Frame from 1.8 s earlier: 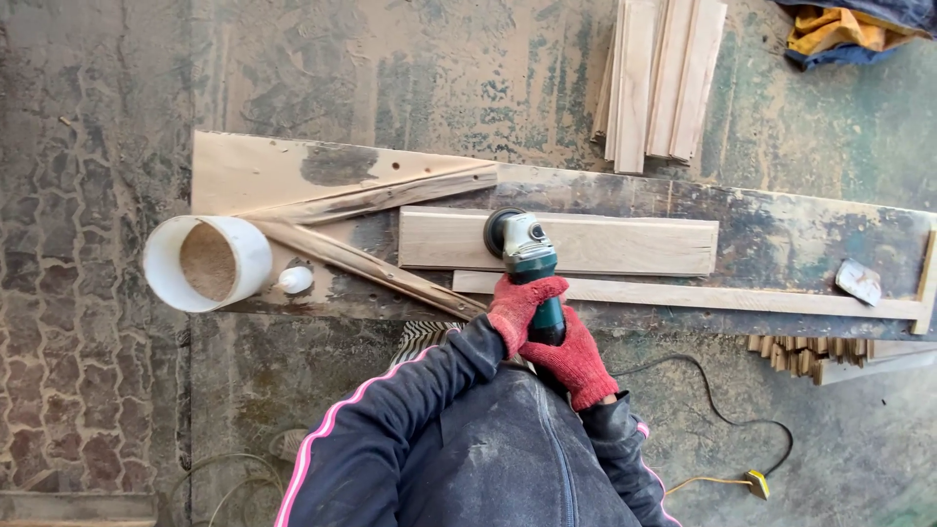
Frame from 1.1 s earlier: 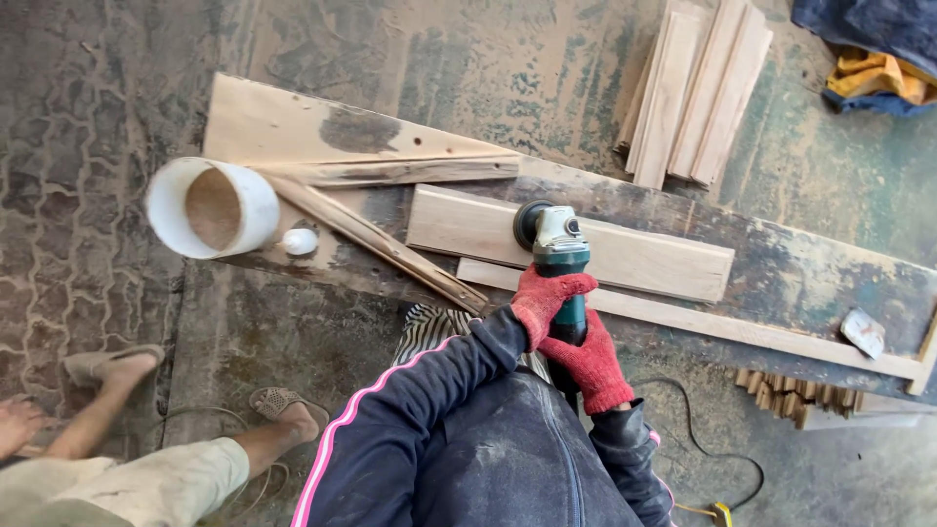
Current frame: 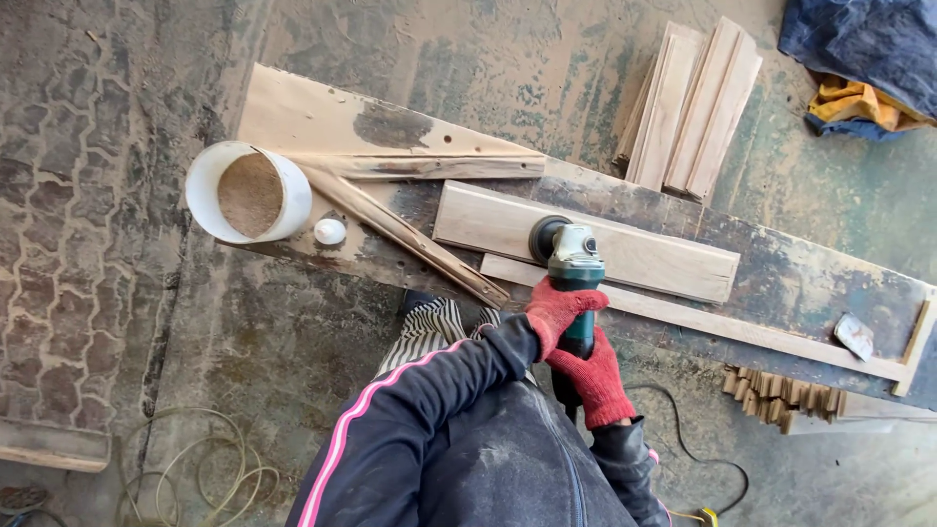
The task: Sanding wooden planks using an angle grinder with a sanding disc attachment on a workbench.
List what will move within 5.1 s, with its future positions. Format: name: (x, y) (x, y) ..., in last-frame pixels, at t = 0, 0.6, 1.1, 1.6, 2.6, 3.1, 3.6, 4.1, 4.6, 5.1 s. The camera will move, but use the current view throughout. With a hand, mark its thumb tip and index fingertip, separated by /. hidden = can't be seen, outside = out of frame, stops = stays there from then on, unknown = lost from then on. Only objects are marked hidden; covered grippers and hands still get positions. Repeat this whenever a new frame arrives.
teal angle grinder: (575, 277) (486, 259) (515, 259) (551, 254) (592, 259) (609, 261) (648, 291) (538, 267) (558, 270) (536, 271)
left hand: (602, 302)/(575, 282) (528, 266)/(502, 258) (557, 270)/(528, 259) (588, 268)/(564, 257) (621, 272)/(597, 257) (643, 277)/(614, 258) (668, 314)/(640, 293) (572, 281)/(547, 268) (586, 290)/(562, 272) (572, 288)/(549, 273)
right hand: (536, 347)/(567, 332) (477, 340)/(505, 298) (497, 343)/(526, 306) (521, 327)/(550, 299) (556, 322)/(583, 309) (576, 339)/(596, 334) (608, 363)/(629, 359) (526, 359)/(547, 326) (531, 361)/(560, 344) (512, 361)/(540, 334)

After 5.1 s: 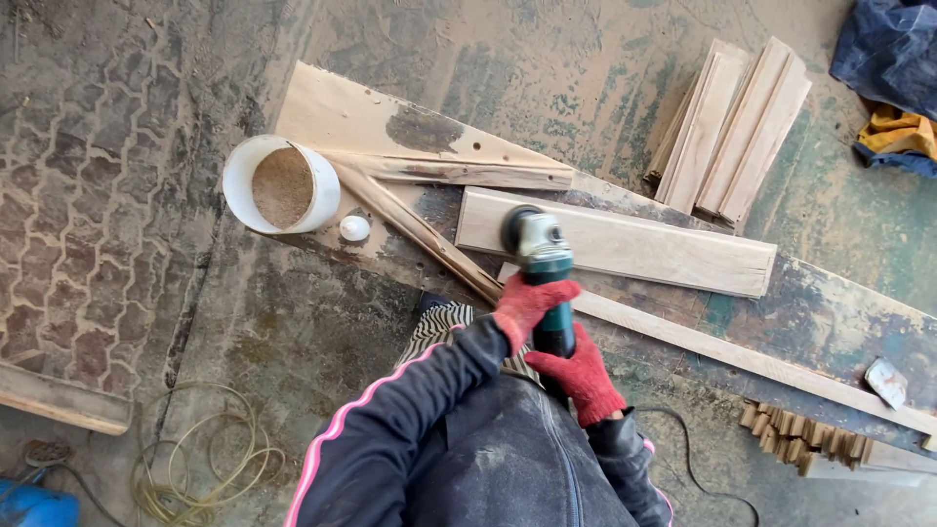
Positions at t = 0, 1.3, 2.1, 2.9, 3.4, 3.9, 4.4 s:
teal angle grinder: (546, 269) (522, 258) (586, 262) (557, 266) (539, 270) (515, 262) (579, 281)
left hand: (581, 289)/(558, 272) (561, 275)/(535, 261) (614, 283)/(590, 268) (593, 289)/(568, 272) (577, 290)/(551, 276) (563, 276)/(534, 265) (608, 308)/(584, 286)
right hand: (515, 357)/(544, 333) (497, 350)/(525, 320) (545, 341)/(571, 336) (522, 355)/(550, 333) (512, 362)/(540, 335) (500, 355)/(527, 324) (536, 364)/(566, 348)

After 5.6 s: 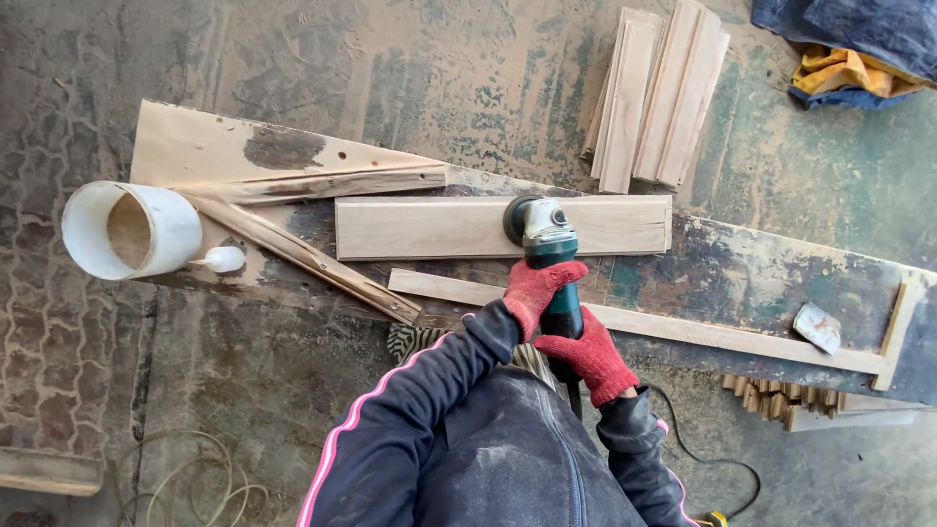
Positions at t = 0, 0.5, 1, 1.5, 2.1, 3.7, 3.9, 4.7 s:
teal angle grinder: (552, 258) (435, 271) (508, 271) (419, 265) (671, 328) (747, 397) (747, 394) (738, 397)
wide grooved wooden plank: (501, 227) (501, 227) (501, 227) (501, 227) (501, 227) (509, 251) (507, 255) (492, 250)
left hand: (586, 270)/(559, 260) (482, 268)/(458, 271) (544, 294)/(523, 278) (463, 266)/(442, 265) (668, 373)/(659, 327) (478, 282)/(486, 265) (474, 260)/(475, 287) (506, 258)/(495, 209)
right hand: (524, 347)/(553, 327) (455, 358)/(476, 318) (483, 365)/(511, 336) (429, 358)/(454, 316) (604, 363)/(628, 343) (704, 428)/(701, 382) stops

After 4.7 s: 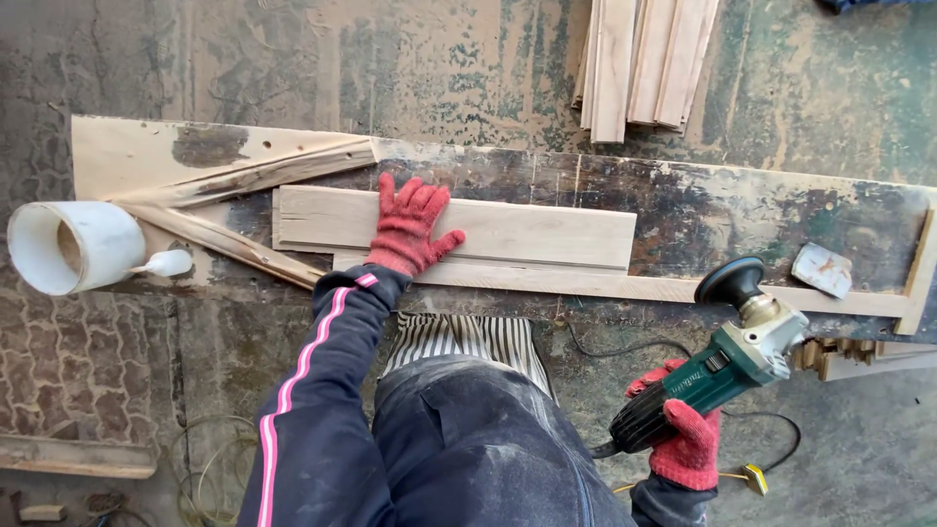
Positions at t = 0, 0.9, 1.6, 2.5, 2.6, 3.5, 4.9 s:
teal angle grinder: (713, 375) (454, 288) (427, 271) (354, 260) (362, 261) (407, 273) (327, 279)
wide grooved wooden plank: (455, 231) (469, 249) stops
left hand: (463, 240)/(447, 190) (468, 313)/(474, 299) (436, 286)/(450, 278) (366, 270)/(384, 262) (374, 272)/(392, 263) (420, 294)/(434, 284) (338, 289)/(356, 276)
right hand: (670, 411)/(672, 365) (409, 361)/(451, 345) (388, 344)/(432, 326) (342, 346)/(384, 316) (348, 345)/(389, 317) (383, 357)/(424, 333) (329, 364)/(369, 309)

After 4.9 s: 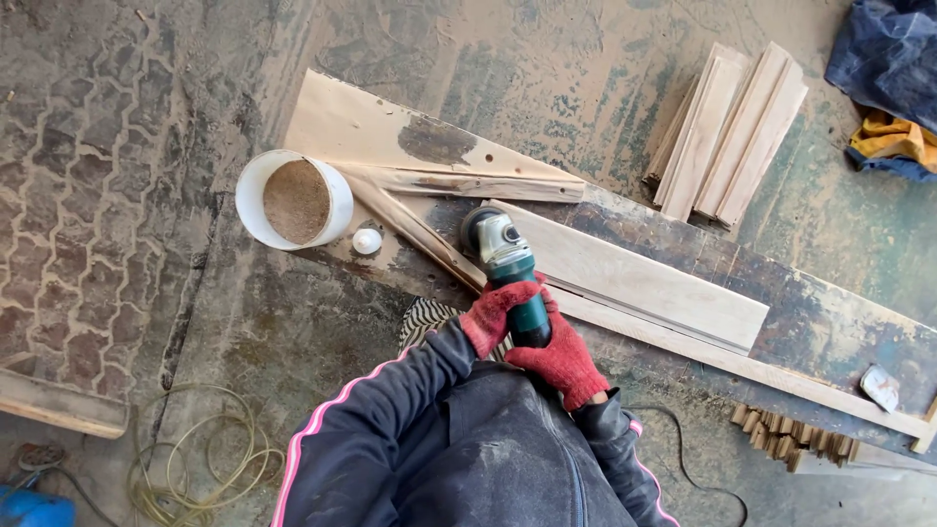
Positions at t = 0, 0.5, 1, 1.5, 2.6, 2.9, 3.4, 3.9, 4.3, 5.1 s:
teal angle grinder: (511, 269) (531, 266) (551, 264) (586, 267) (563, 274) (639, 302) (606, 299) (583, 296) (578, 287) (639, 288)
left hand: (543, 285)/(543, 276) (559, 281)/(559, 274) (577, 282)/(577, 277) (611, 287)/(605, 283) (592, 296)/(580, 289) (661, 324)/(649, 320) (634, 327)/(620, 318) (609, 323)/(601, 314) (607, 316)/(596, 303) (662, 310)/(649, 303)
right hand: (497, 357)/(528, 309) (508, 348)/(539, 326) (518, 348)/(550, 331) (541, 339)/(571, 330) (523, 343)/(548, 334) (583, 357)/(602, 356) (558, 367)/(580, 358) (541, 363)/(564, 357) (537, 357)/(558, 348) (590, 349)/(607, 348)

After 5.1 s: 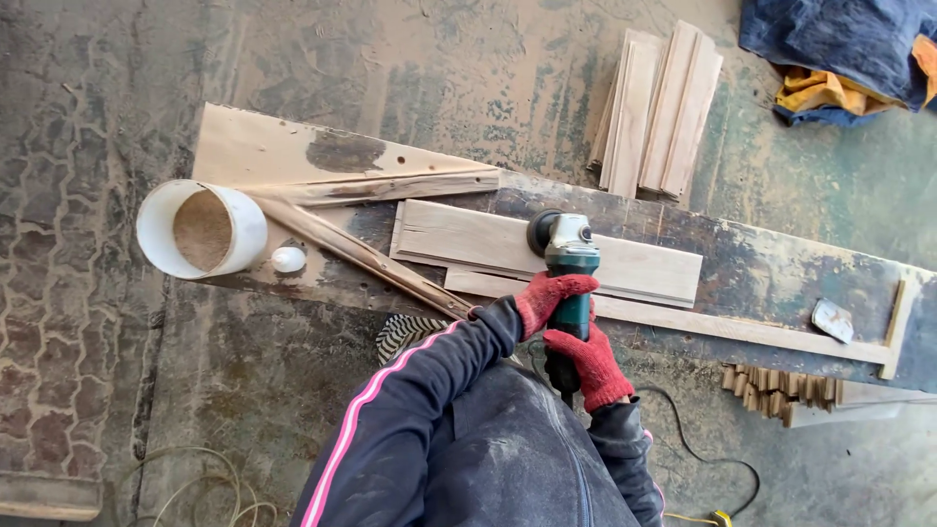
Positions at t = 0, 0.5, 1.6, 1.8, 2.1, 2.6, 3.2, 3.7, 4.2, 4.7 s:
teal angle grinder: (571, 271) (520, 268) (589, 281) (580, 285) (501, 277) (504, 270) (611, 291) (518, 270) (568, 262) (530, 278)
left hand: (593, 288)/(585, 284) (549, 281)/(541, 278) (609, 300)/(598, 297) (603, 305)/(593, 302) (531, 295)/(525, 284) (535, 289)/(530, 279) (635, 315)/(622, 306) (552, 289)/(545, 281) (593, 280)/(584, 278) (556, 323)/(549, 290)
right hand: (534, 338)/(555, 335) (499, 339)/(521, 331) (541, 342)/(559, 341) (538, 351)/(556, 347) (483, 356)/(504, 341) (484, 346)/(506, 333) (564, 353)/(578, 349) (498, 344)/(520, 329) (527, 332)/(546, 327) (499, 335)/(519, 305)

